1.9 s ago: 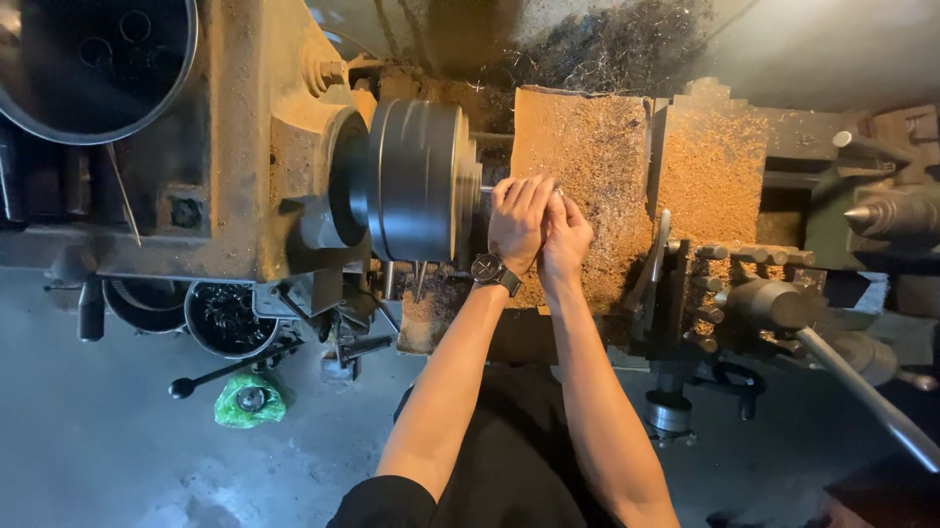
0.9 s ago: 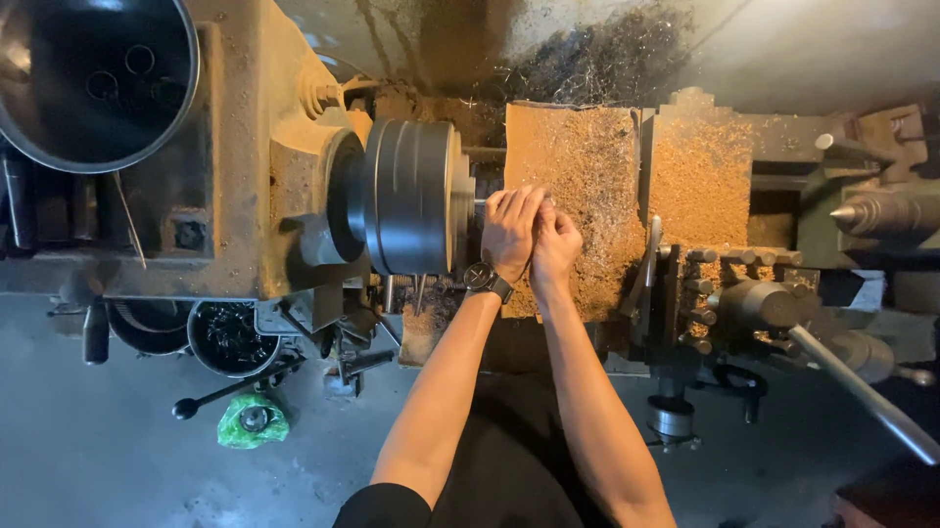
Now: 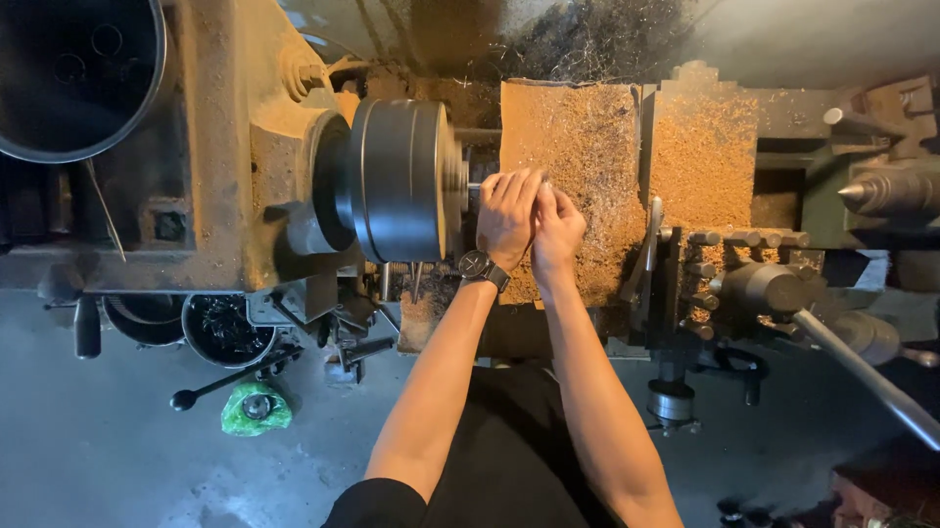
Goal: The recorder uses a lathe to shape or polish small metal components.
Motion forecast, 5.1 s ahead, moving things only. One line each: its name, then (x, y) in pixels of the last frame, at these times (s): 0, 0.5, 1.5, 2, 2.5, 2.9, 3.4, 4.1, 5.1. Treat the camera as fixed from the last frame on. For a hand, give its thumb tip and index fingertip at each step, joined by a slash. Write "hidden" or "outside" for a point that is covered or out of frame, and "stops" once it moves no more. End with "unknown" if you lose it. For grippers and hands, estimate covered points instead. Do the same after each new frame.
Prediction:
left hand: (537, 191)/(540, 169) (536, 190)/(537, 168) (537, 193)/(538, 170) (537, 192)/(538, 170) (535, 191)/(536, 171) (534, 191)/(537, 169) (537, 190)/(539, 172) (539, 193)/(542, 172) (550, 278)/(554, 260)
right hand: (548, 188)/(535, 184) (543, 185)/(531, 189) (546, 189)/(534, 184) (544, 188)/(532, 190) (544, 187)/(531, 193) (544, 187)/(532, 192) (545, 189)/(534, 183) (545, 187)/(532, 194) (585, 216)/(590, 207)

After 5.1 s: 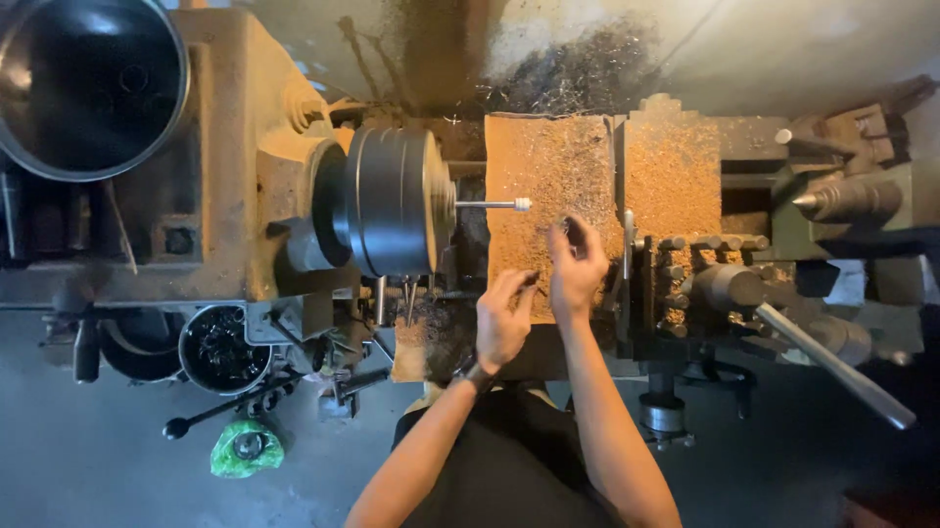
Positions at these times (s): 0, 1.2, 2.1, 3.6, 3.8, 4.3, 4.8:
small metal ring: (568, 229) (552, 275) (522, 204) hidden hidden hidden hidden
left hand: (531, 284)/(534, 267) (544, 292)/(547, 277) (517, 212)/(520, 185) stops
right hand: (561, 226)/(565, 218) (565, 287)/(548, 271) (524, 209)/(520, 202) (524, 201)/(512, 208) (525, 203)/(515, 199) (523, 202)/(513, 205) (525, 201)/(511, 208)

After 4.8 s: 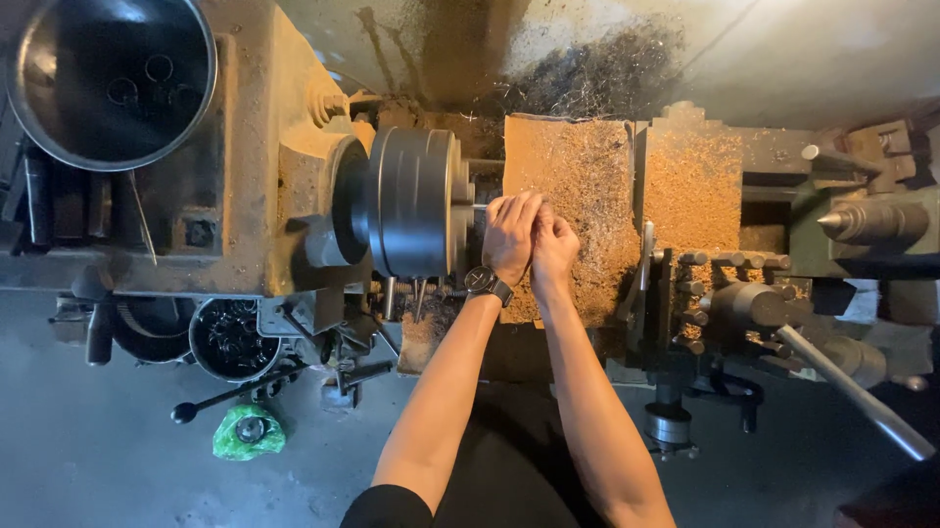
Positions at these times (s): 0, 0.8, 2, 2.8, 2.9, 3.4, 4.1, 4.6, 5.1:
small metal ring: hidden hidden hidden (486, 300) (330, 242) outside hidden hidden hidden
small dark piece of sandpaper: hidden hidden hidden hidden hidden (423, 359) (337, 404) (350, 398) (482, 363)
left hand: (536, 214)/(540, 194) (537, 215)/(541, 195) (540, 232)/(543, 201) (453, 306)/(454, 292) (356, 246)/(348, 239) outside (243, 305)/(243, 309) (253, 318)/(250, 316) (431, 396)/(416, 378)
right hand: (547, 208)/(532, 214) (548, 207)/(535, 210) (560, 205)/(545, 224) (515, 344)/(528, 304) (494, 351)/(506, 313) (426, 378)/(422, 358) (339, 408)/(336, 395) (349, 405)/(346, 392) (489, 373)/(489, 366)

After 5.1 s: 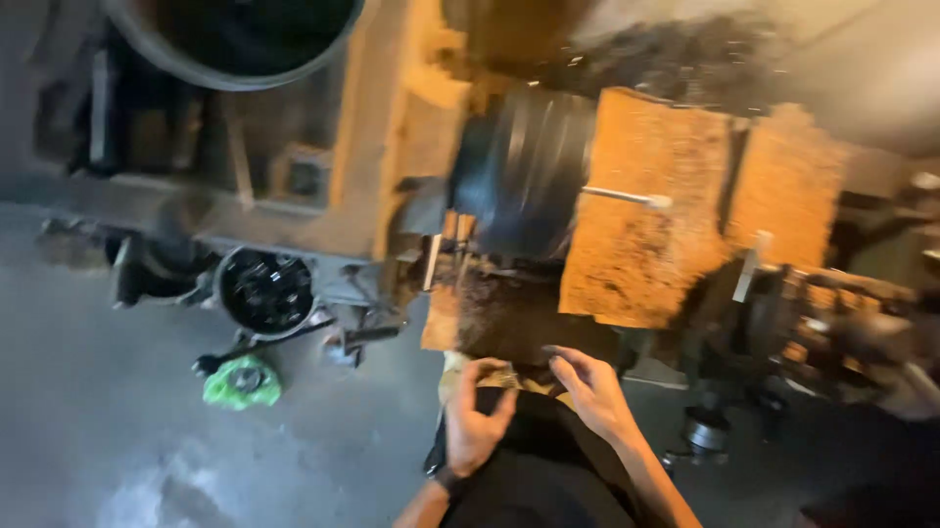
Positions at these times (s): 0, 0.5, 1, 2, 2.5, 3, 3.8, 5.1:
small metal ring: (502, 378) (686, 277) (649, 199) (652, 195) hidden hidden hidden hidden
left hand: (502, 383)/(488, 361) (673, 298)/(685, 260) (637, 218)/(656, 177) (656, 198)/(664, 179) stops
right hand: (558, 364)/(556, 356) (685, 287)/(674, 267) (642, 202)/(634, 194) (649, 198)/(634, 193) (650, 200)/(635, 193) (642, 196)/(627, 195) (642, 196)/(623, 198) (651, 196)/(632, 195)

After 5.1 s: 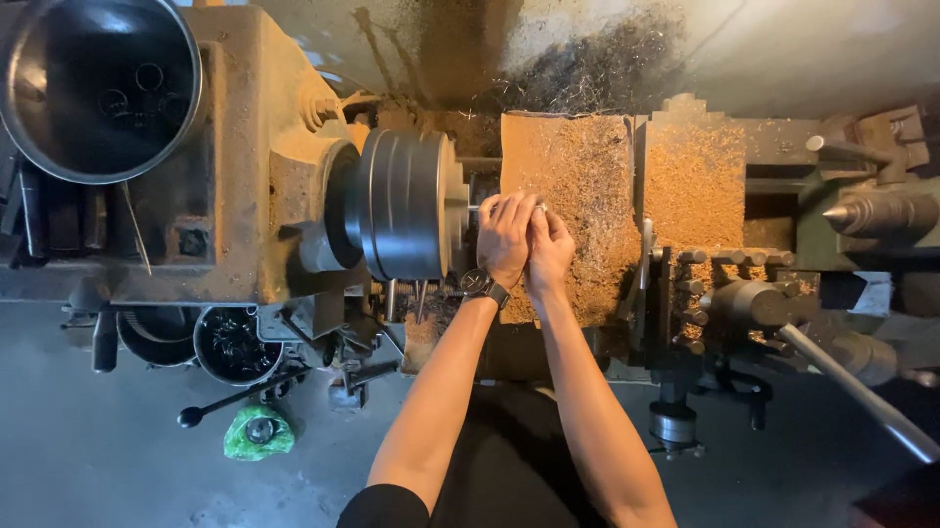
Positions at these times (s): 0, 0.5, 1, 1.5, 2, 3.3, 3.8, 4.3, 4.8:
small metal ring: hidden hidden hidden hidden (537, 207) hidden hidden (566, 245) (552, 257)
left hand: (532, 211)/(534, 193) (532, 211)/(533, 193) (533, 211)/(536, 192) (532, 213)/(535, 193) (532, 213)/(534, 194) (533, 214)/(535, 193) (534, 226)/(535, 201) (539, 256)/(551, 252) (534, 256)/(546, 254)
right hand: (541, 208)/(529, 210) (540, 209)/(529, 205) (542, 206)/(532, 210) (541, 206)/(532, 210) (539, 210)/(531, 203) (540, 208)/(530, 210) (550, 203)/(538, 218) (561, 256)/(579, 232) (547, 274)/(553, 246)

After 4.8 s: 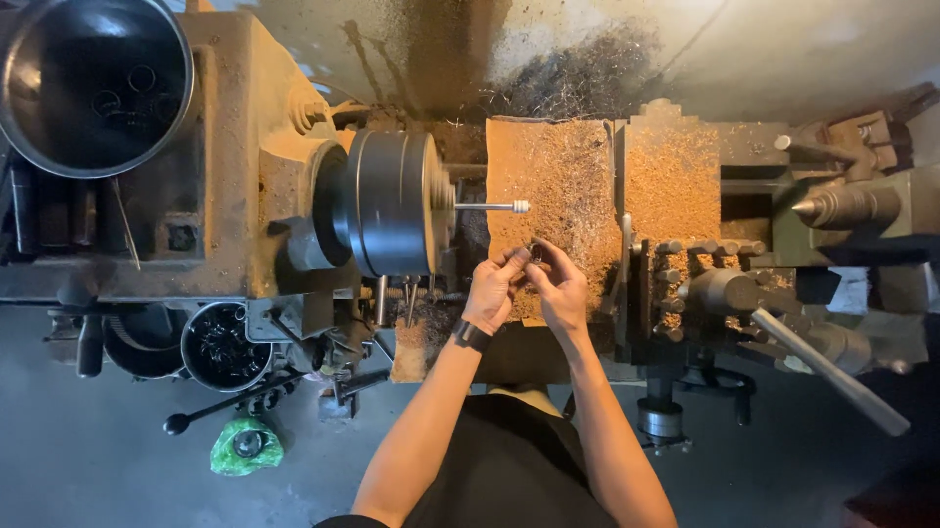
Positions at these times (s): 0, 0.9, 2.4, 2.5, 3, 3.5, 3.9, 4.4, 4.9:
small metal ring: (535, 252) (521, 205) hidden hidden hidden hidden hidden hidden hidden
left hand: (518, 252)/(530, 250) (516, 209)/(519, 195) stops
right hand: (530, 268)/(535, 241) (522, 210)/(518, 202) (525, 206)/(516, 207) (524, 209)/(516, 201) (524, 205)/(518, 202) (522, 205)/(512, 208) stops

